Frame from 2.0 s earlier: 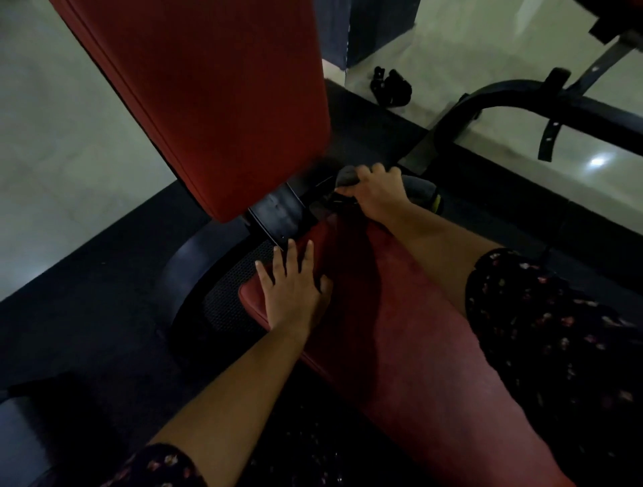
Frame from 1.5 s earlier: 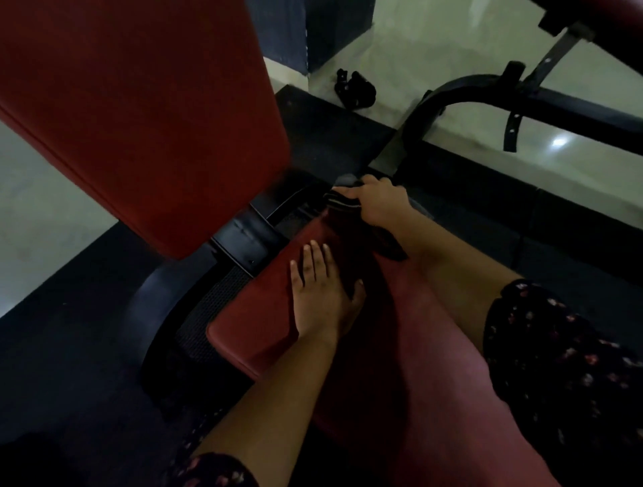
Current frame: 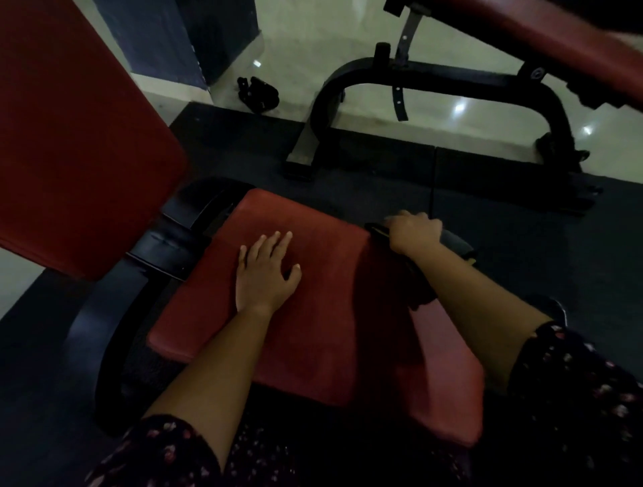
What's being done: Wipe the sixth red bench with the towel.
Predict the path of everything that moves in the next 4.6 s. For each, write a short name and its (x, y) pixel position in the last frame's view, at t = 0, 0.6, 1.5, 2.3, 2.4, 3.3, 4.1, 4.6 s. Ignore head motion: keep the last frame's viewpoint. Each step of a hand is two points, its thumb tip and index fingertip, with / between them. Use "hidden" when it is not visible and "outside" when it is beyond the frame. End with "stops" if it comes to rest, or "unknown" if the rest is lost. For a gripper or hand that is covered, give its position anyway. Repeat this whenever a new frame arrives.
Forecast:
dark grey towel with yellow trim: (418, 251) (463, 258) (501, 358) (493, 382) (494, 409) (466, 413) (328, 363) (287, 349)
left hand: (298, 262)/(286, 229) (376, 281)/(364, 241) (408, 346)/(418, 307) (413, 375)/(438, 345) (412, 376)/(437, 345) (377, 352)/(382, 322) (211, 326)/(191, 301) (181, 329)/(179, 307)
right hand: (386, 231)/(384, 220) (429, 252)/(419, 237) (490, 366)/(498, 317) (489, 393)/(489, 363) (495, 427)/(486, 400) (454, 460)/(419, 439) (308, 415)/(286, 402) (271, 410)/(254, 394)

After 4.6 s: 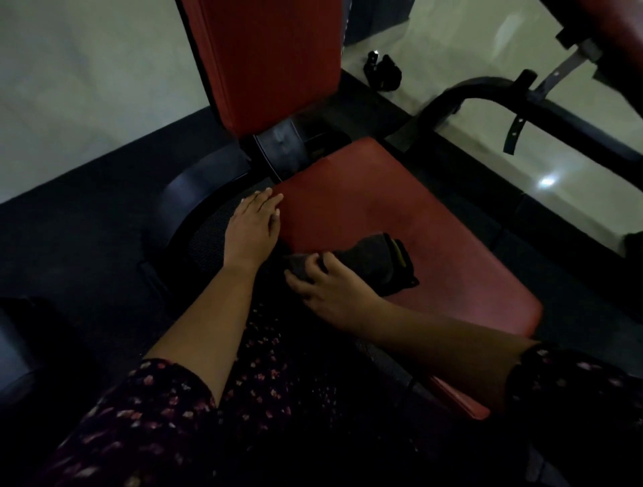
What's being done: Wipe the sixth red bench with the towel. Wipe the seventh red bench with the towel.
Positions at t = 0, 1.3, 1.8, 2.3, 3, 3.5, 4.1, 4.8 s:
dark grey towel with yellow trim: (354, 267) (272, 192) (318, 159) (360, 143) (412, 186) (384, 224) (401, 226) outside
left hand: (273, 212)/(276, 196) (327, 247)/(277, 239) (332, 235)/(294, 202) (339, 197)/(307, 170) (343, 196)/(309, 171) (330, 201)/(324, 174) (302, 178)/(308, 153) outside
right hand: (320, 305)/(309, 289) (263, 207)/(238, 221) (290, 173)/(264, 169) (341, 145)/(317, 139) (391, 184)/(382, 151) (365, 226)/(350, 195) (392, 221)/(364, 190) outside

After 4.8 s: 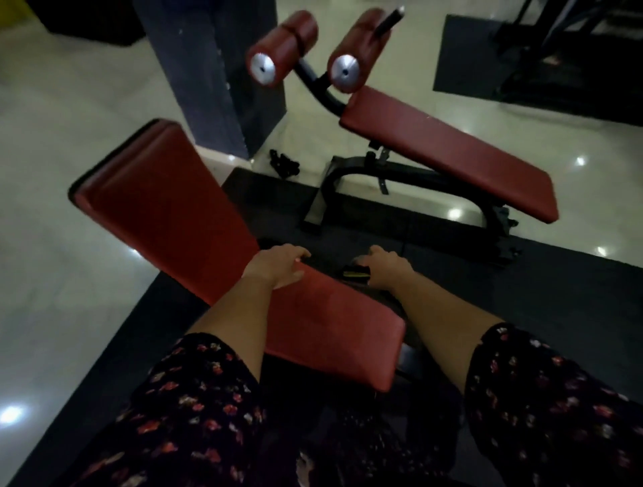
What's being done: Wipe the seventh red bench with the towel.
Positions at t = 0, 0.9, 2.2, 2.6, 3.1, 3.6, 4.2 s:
dark grey towel with yellow trim: (370, 276) (497, 282) outside outside outside outside outside
left hand: (302, 269)/(309, 251) (417, 256)/(427, 241) outside outside outside outside outside
right hand: (364, 279)/(355, 263) (493, 290)/(492, 263) outside outside outside outside outside

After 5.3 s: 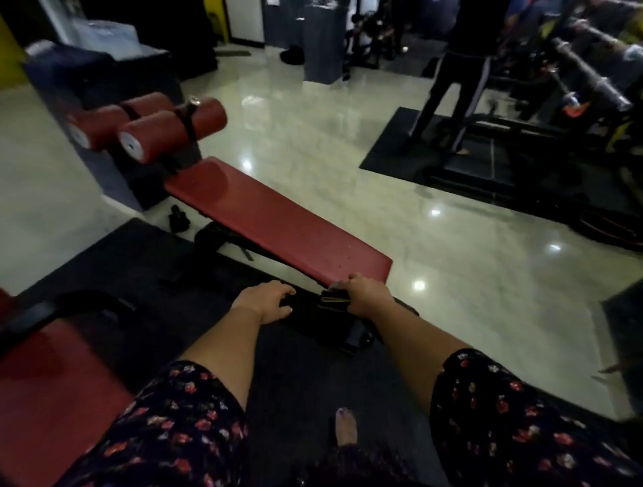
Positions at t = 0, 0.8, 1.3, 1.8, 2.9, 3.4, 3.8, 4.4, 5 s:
dark grey towel with yellow trim: (362, 303) (277, 206) (187, 176) (110, 166) outside outside outside (20, 93) (39, 96)
left hand: (291, 308)/(295, 289) (225, 227)/(221, 216) (139, 201)/(135, 194) (65, 186)/(55, 179) outside outside outside outside (26, 98)/(42, 97)
right hand: (348, 303)/(329, 287) (261, 209)/(252, 203) (174, 176)/(161, 172) (102, 164)/(88, 162) outside outside outside (13, 88)/(14, 86) (36, 91)/(47, 87)

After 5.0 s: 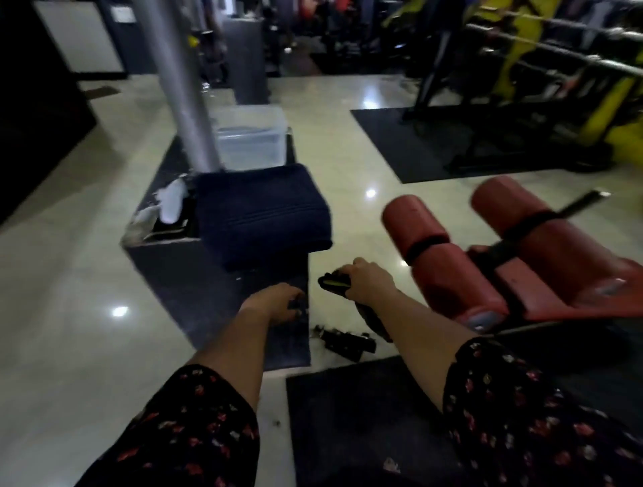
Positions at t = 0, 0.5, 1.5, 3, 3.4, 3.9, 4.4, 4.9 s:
dark grey towel with yellow trim: (357, 296) (479, 260) (484, 259) (515, 312) (467, 257) (500, 333) (455, 261) (484, 331)
left hand: (297, 312)/(301, 292) (403, 269)/(407, 252) (425, 254)/(451, 223) (437, 236)/(447, 238) (438, 235)/(446, 238) (438, 236)/(448, 238) (437, 238)/(443, 239) (438, 235)/(447, 236)
right hand: (346, 289)/(337, 270) (475, 254)/(466, 233) (470, 253)/(482, 233) (493, 296)/(507, 279) (449, 236)/(455, 227) (470, 323)/(485, 300) (435, 245)/(435, 244) (460, 320)/(463, 296)

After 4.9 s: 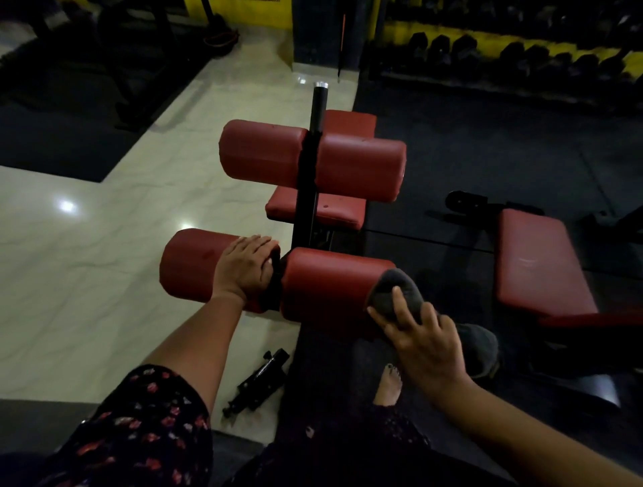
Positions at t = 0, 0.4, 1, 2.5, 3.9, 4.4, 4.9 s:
dark grey towel with yellow trim: (430, 323) (360, 302) hidden (409, 299) (350, 244) (368, 247) (339, 239)
left hand: (267, 260)/(269, 245) (267, 262)/(268, 250) (268, 260)/(272, 248) (340, 280)/(338, 259) (347, 265)/(333, 258) (352, 268)/(303, 293) (388, 288)/(366, 257)
right hand: (400, 331)/(375, 306) (325, 306)/(309, 291) unknown

